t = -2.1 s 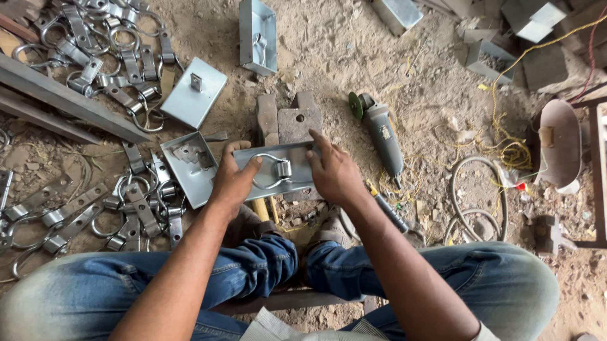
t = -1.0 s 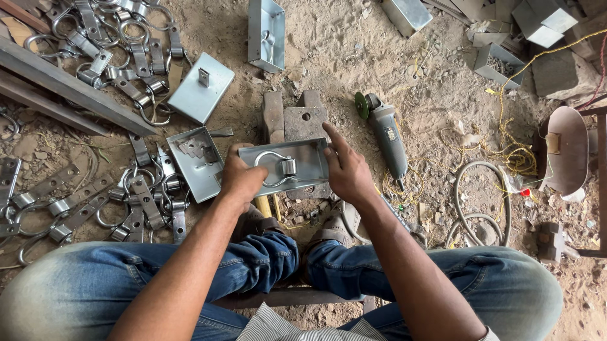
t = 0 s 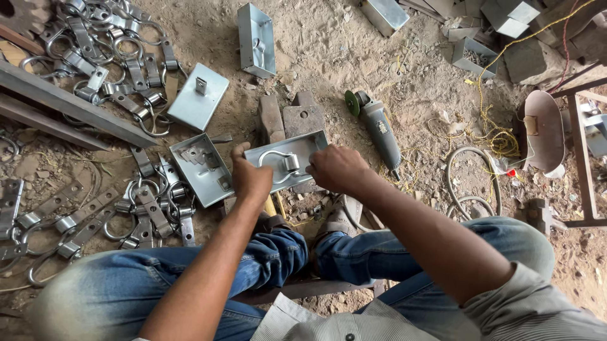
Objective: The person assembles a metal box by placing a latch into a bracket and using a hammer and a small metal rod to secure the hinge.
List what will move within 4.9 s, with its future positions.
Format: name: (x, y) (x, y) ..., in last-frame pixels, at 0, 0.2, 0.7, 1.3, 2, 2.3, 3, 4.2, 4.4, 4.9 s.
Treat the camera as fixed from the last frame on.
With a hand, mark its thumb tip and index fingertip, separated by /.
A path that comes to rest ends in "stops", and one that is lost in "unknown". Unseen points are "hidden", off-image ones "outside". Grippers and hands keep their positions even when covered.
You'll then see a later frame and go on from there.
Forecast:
galvanized metal box with ring latch: (286, 163) (289, 163) (289, 162) (273, 165) (260, 157) (316, 149) (293, 158) (206, 100) stops
small steel wrench: (300, 173) (300, 175) (298, 171) (312, 172) (328, 174) (367, 157) (358, 158) (365, 162) (354, 161) (322, 170)
left hand: (266, 171)/(244, 144) (265, 169)/(246, 145) (264, 170)/(253, 149) (261, 172)/(246, 155) (259, 174)/(245, 165) (304, 169)/(299, 159) (296, 174)/(298, 173) (276, 166)/(274, 174) (273, 169)/(269, 181) (272, 174)/(267, 180)
right hand: (307, 170)/(323, 174) (305, 174)/(319, 177) (308, 177)/(317, 173) (304, 175)/(306, 176) (307, 183)/(315, 170) (348, 164)/(344, 164) (344, 167)/(347, 165) (371, 159)/(354, 157) (356, 164)/(343, 155) (327, 184)/(320, 166)

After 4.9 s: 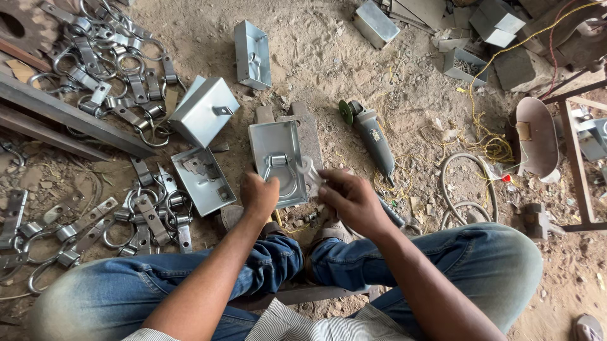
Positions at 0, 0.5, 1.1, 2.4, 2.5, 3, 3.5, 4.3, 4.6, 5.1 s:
small steel wrench: (317, 178) (303, 169) (293, 158) (294, 165) (295, 167) (298, 172) (296, 171) (293, 174) (294, 173) (297, 178)
left hand: (270, 183)/(265, 189) (270, 183)/(260, 176) (274, 184)/(261, 171) (272, 188)/(261, 167) (272, 188)/(261, 167) (271, 189)/(265, 168) (269, 186)/(264, 165) (269, 186)/(258, 172) stops
right hand: (322, 191)/(315, 175) (311, 174)/(304, 169) (302, 149)/(303, 156) (305, 169)/(298, 171) (304, 171)/(297, 172) (306, 179)/(298, 174) (305, 189)/(294, 168) (303, 213)/(296, 177) (305, 216)/(296, 178) (311, 215)/(297, 186)

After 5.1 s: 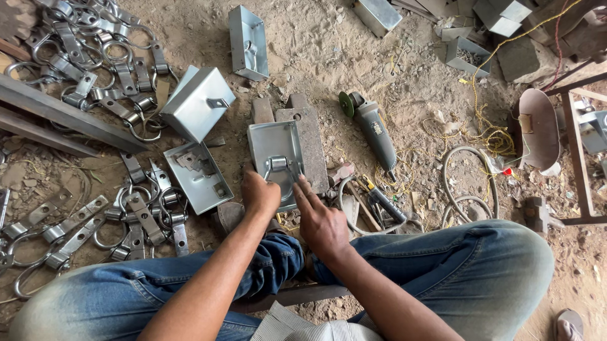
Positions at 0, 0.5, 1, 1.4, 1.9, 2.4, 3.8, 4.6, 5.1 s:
small steel wrench: (298, 174) (308, 175) (303, 154) (297, 156) (302, 156) (302, 155) (299, 142) (304, 138) (303, 157)
right hand: (312, 213)/(298, 183) (320, 178)/(317, 176) (309, 142)/(305, 138) (301, 142)/(300, 146) (305, 142)/(305, 146) (306, 150)/(310, 149) (293, 109)/(304, 127) (300, 103)/(305, 123) (304, 130)/(308, 150)

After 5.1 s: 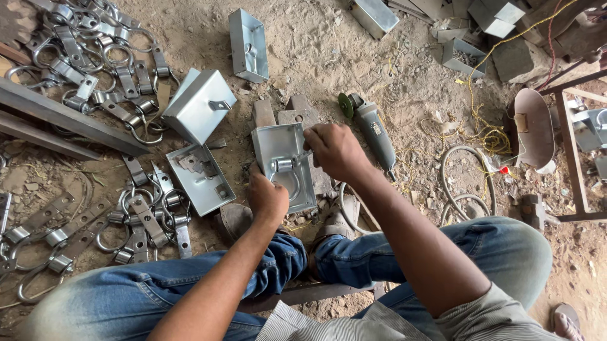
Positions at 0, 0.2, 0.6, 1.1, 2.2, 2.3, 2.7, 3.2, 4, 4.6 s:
small steel wrench: (305, 156) (307, 158) (310, 158) (306, 159) (302, 162) (301, 164) (302, 163) (303, 171) (300, 180) (307, 185)
right hand: (306, 130)/(310, 150) (307, 141)/(311, 155) (312, 153)/(318, 155) (311, 153)/(314, 156) (305, 153)/(306, 163) (304, 156)/(305, 164) (307, 157)/(309, 166) (308, 176)/(309, 178) (298, 210)/(305, 192) (310, 199)/(316, 189)

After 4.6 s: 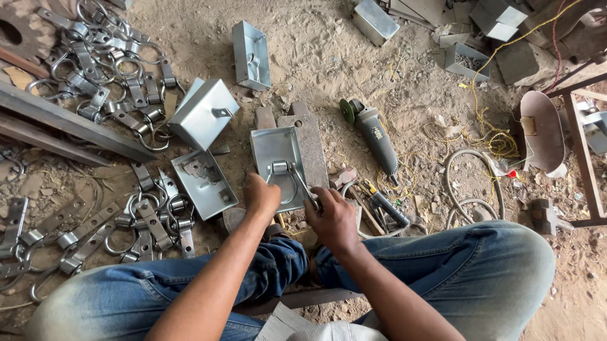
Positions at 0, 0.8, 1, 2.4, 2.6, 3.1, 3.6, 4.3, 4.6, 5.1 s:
galvanized metal box with ring latch: (279, 170) (280, 168) (282, 168) (254, 170) (255, 171) (256, 172) (256, 170) (250, 171) (247, 171) (258, 174)
small steel wrench: (305, 189) (308, 181) (305, 176) (274, 166) (278, 166) (279, 166) (290, 169) (284, 171) (281, 173) (290, 192)
left hand: (268, 187)/(260, 181) (271, 186)/(262, 180) (274, 186)/(263, 179) (253, 194)/(249, 192) (253, 195)/(246, 190) (253, 195)/(250, 192) (254, 194)/(247, 191) (248, 199)/(243, 199) (247, 198)/(242, 200) (256, 195)/(248, 193)
right hand: (308, 202)/(314, 192) (314, 189)/(316, 189) (309, 180)/(312, 180) (276, 154)/(284, 166) (279, 156)/(287, 167) (280, 157)/(288, 170) (286, 170)/(289, 177) (288, 169)/(290, 177) (285, 176)/(287, 182) (299, 221)/(298, 194)

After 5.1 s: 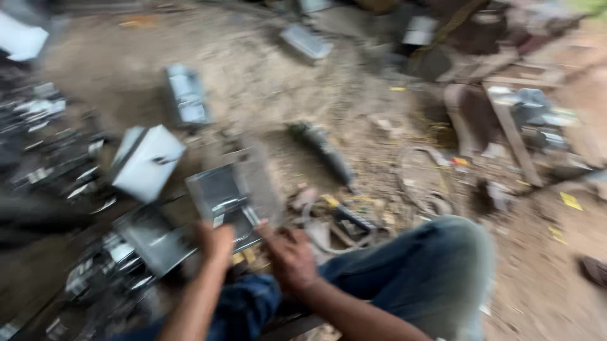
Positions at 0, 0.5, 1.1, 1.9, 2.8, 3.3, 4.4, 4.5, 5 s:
galvanized metal box with ring latch: (223, 204) (235, 202) (224, 201) (225, 202) (226, 200) (223, 201) (236, 201) stops
small steel wrench: (253, 218) (260, 218) (256, 220) (261, 218) (263, 216) (262, 215) (267, 208) (261, 204) (249, 189)
left hand: (224, 226)/(216, 225) (228, 221)/(219, 217) (219, 222)/(210, 210) (224, 222)/(209, 208) (225, 223)/(209, 209) (223, 223)/(209, 208) (228, 220)/(218, 206) (226, 220)/(215, 207) (228, 219)/(213, 205)
right hand: (267, 245)/(261, 218) (264, 232)/(269, 232) (260, 235)/(267, 231) (265, 234)/(264, 220) (263, 225)/(264, 218) (262, 224)/(263, 215) (272, 210)/(273, 203) (267, 205)/(268, 200) (245, 185)/(249, 179)

